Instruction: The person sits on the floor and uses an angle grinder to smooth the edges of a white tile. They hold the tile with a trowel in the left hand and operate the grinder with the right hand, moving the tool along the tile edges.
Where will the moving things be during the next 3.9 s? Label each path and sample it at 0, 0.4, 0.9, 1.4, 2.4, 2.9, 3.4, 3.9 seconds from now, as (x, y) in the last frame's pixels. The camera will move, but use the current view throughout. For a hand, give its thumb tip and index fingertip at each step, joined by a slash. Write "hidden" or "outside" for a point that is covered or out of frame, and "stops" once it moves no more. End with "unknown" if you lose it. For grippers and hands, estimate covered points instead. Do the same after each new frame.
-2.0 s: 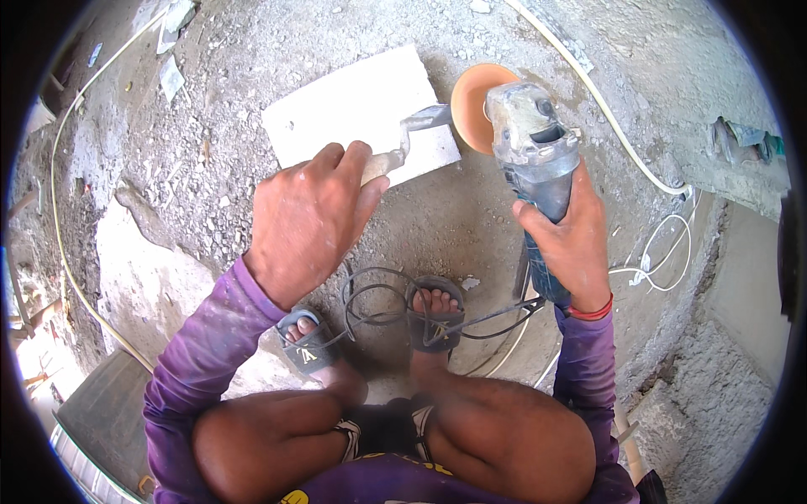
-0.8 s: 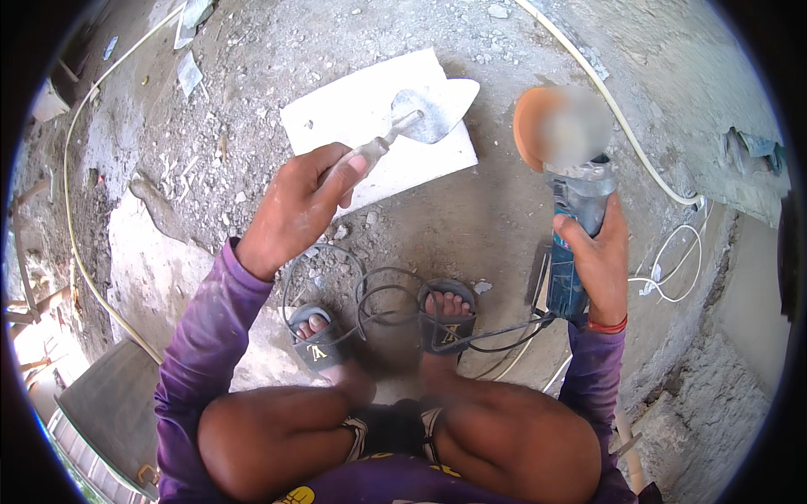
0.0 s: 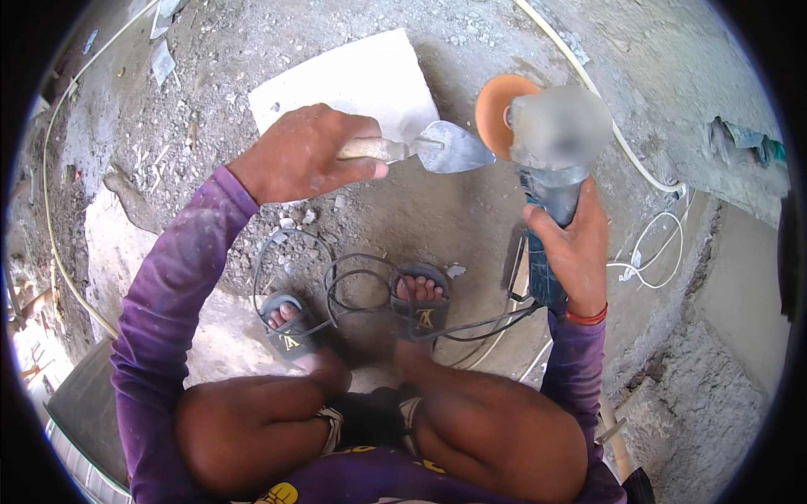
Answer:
pointed trowel with wooden handle: (416, 147) (404, 133) (412, 120) (413, 126) (404, 111) (389, 113) (372, 100) (382, 125)
angle grinder with orange disc: (550, 183) (538, 179) (534, 159) (527, 159) (528, 166) (546, 179) (564, 183) (567, 184)
left hand: (380, 170)/(371, 138) (374, 162)/(364, 129) (380, 156)/(375, 120) (375, 160)/(375, 130) (343, 149)/(373, 116) (351, 157)/(338, 130) (327, 136)/(327, 147) (336, 158)/(333, 162)
right hand: (533, 204)/(556, 163) (518, 204)/(543, 163) (515, 195)/(554, 154) (512, 195)/(548, 154) (512, 197)/(539, 156) (530, 205)/(550, 161) (545, 209)/(571, 162) (544, 211)/(577, 163)

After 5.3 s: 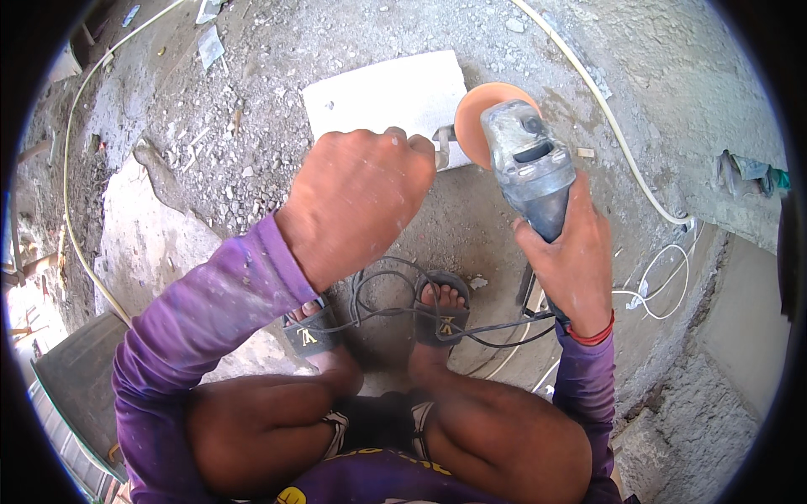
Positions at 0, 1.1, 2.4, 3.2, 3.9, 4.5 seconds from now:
pointed trowel with wooden handle: (441, 149) (441, 126) (436, 127) (441, 141) (437, 137) (426, 119)
angle grinder with orange disc: (535, 186) (543, 187) (550, 192) (538, 180) (551, 188) (558, 199)
left hand: (398, 179)/(396, 164) (392, 165)/(401, 144) (386, 163)/(387, 145) (400, 178)/(405, 143) (384, 171)/(391, 149) (388, 164)/(375, 136)
right hand: (527, 218)/(554, 177) (531, 217)/(558, 178) (537, 219)/(560, 179) (528, 212)/(555, 172) (540, 213)/(560, 175) (546, 219)/(564, 184)

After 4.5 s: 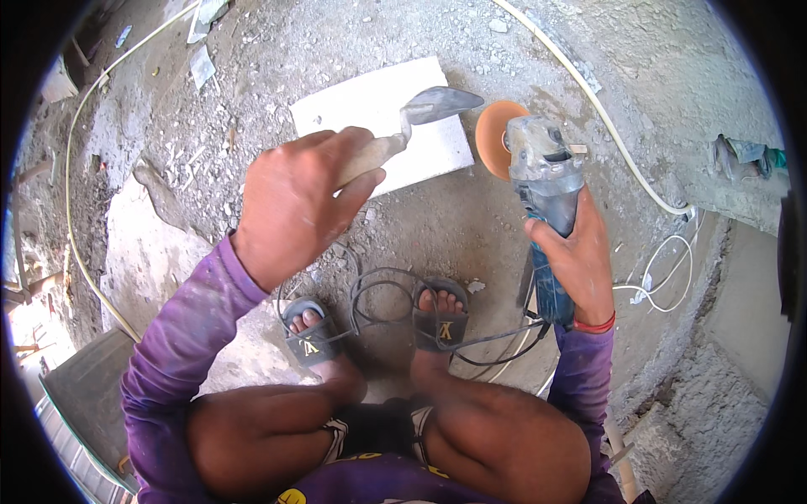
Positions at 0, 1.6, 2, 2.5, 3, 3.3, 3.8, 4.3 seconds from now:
pointed trowel with wooden handle: (406, 129) (412, 182) (414, 159) (413, 153) stops
angle grinder with orange disc: (547, 198) (526, 203) (531, 198) (539, 200) (534, 198) (539, 201) (532, 196) (541, 199)
left hand: (372, 176)/(358, 149) (385, 210)/(375, 177) (375, 193)/(368, 169) (366, 188)/(369, 160) (356, 188)/(371, 158) (351, 184)/(364, 154) (370, 183)/(379, 156) (352, 185)/(368, 154)
right hand: (535, 220)/(552, 182) (513, 234)/(537, 190) (516, 229)/(540, 182) (526, 233)/(544, 178) (519, 228)/(543, 183) (528, 230)/(546, 180) (520, 226)/(541, 184) (529, 231)/(545, 176)

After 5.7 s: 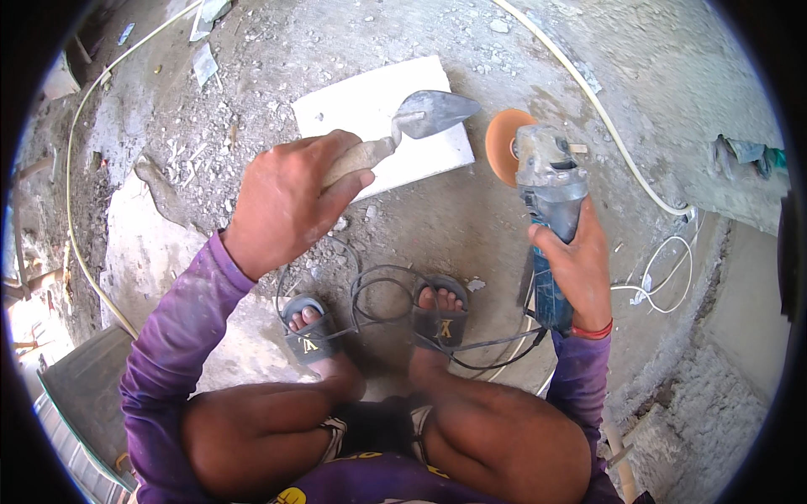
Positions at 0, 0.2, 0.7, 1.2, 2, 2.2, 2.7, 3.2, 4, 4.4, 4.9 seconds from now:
pointed trowel with wooden handle: (396, 135) (393, 127) (403, 142) (424, 170) (416, 132) (425, 132) (436, 131) (438, 133) (436, 136) (438, 135) (435, 146)
angle grinder with orange disc: (552, 204) (561, 206) (570, 208) (545, 199) (539, 203) (541, 201) (542, 203) (541, 200) (548, 198) stops
left hand: (364, 176)/(350, 148) (357, 164)/(347, 165) (371, 179)/(369, 175) (400, 199)/(394, 183) (401, 170)/(400, 182) (411, 175)/(400, 184) (415, 184)/(404, 181) (412, 174)/(415, 189) (409, 169)/(413, 196) (411, 170)/(404, 203) (405, 164)/(415, 205)
right hand: (539, 225)/(555, 187) (546, 227)/(564, 186) (554, 231)/(576, 189) (526, 223)/(555, 189) (513, 231)/(548, 193) (509, 231)/(549, 194) (506, 234)/(548, 198) (506, 231)/(550, 193) (514, 226)/(553, 188) stops

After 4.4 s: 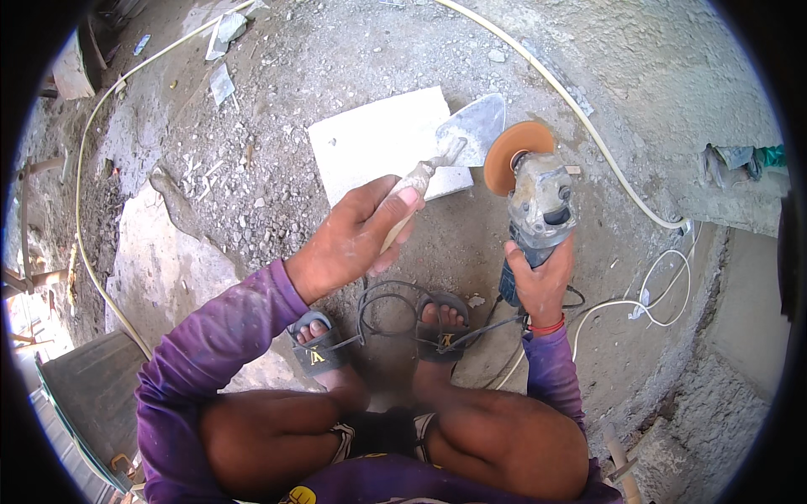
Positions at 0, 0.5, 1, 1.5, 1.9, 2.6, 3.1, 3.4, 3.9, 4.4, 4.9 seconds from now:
angle grinder with orange disc: (540, 217) (544, 218) (548, 216) (554, 213) (551, 213) (551, 213) (550, 214) (559, 210) (549, 218) (558, 215) (554, 215)
left hand: (417, 190)/(410, 220) (412, 185)/(420, 222) (407, 184)/(418, 222) (407, 183)/(414, 222) (405, 185)/(412, 221) (401, 181)/(408, 220) (402, 179)/(407, 216) (403, 187)/(406, 217) stops
right hand: (510, 246)/(546, 208) (512, 248)/(545, 210) (517, 245)/(548, 207) (523, 241)/(555, 204) (519, 244)/(551, 204) (521, 246)/(551, 205) (518, 248)/(548, 206) (528, 240)/(559, 200) (520, 251)/(550, 211) stops

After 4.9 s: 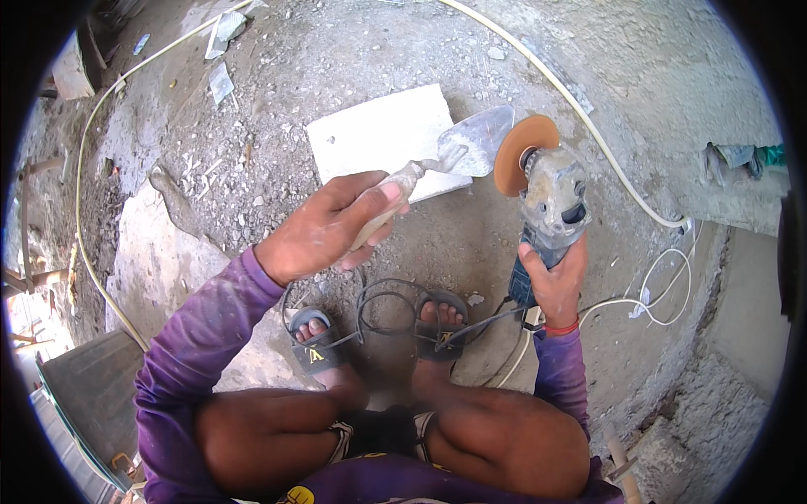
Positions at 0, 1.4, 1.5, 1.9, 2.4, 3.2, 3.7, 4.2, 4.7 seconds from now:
pointed trowel with wooden handle: (432, 164) (434, 169) (434, 170) (433, 166) (428, 154) (426, 152) (395, 146) (430, 188) (441, 178)
angle grinder with orange disc: (554, 213) (545, 217) (551, 214) (564, 213) (551, 212) (516, 215) (540, 217) (517, 232) (513, 237)
left hand: (400, 185)/(403, 215) (409, 182)/(412, 224) (407, 186)/(406, 225) (406, 209)/(390, 201) (404, 198)/(396, 197) (410, 206)/(394, 194) (376, 179)/(375, 194) (417, 213)/(404, 208) (430, 203)/(415, 197)
right hand: (524, 247)/(552, 203) (512, 247)/(555, 211) (517, 243)/(557, 205) (532, 239)/(565, 204) (519, 241)/(554, 206) (496, 250)/(531, 213) (514, 244)/(550, 215) (501, 259)/(530, 233) (501, 265)/(525, 239)

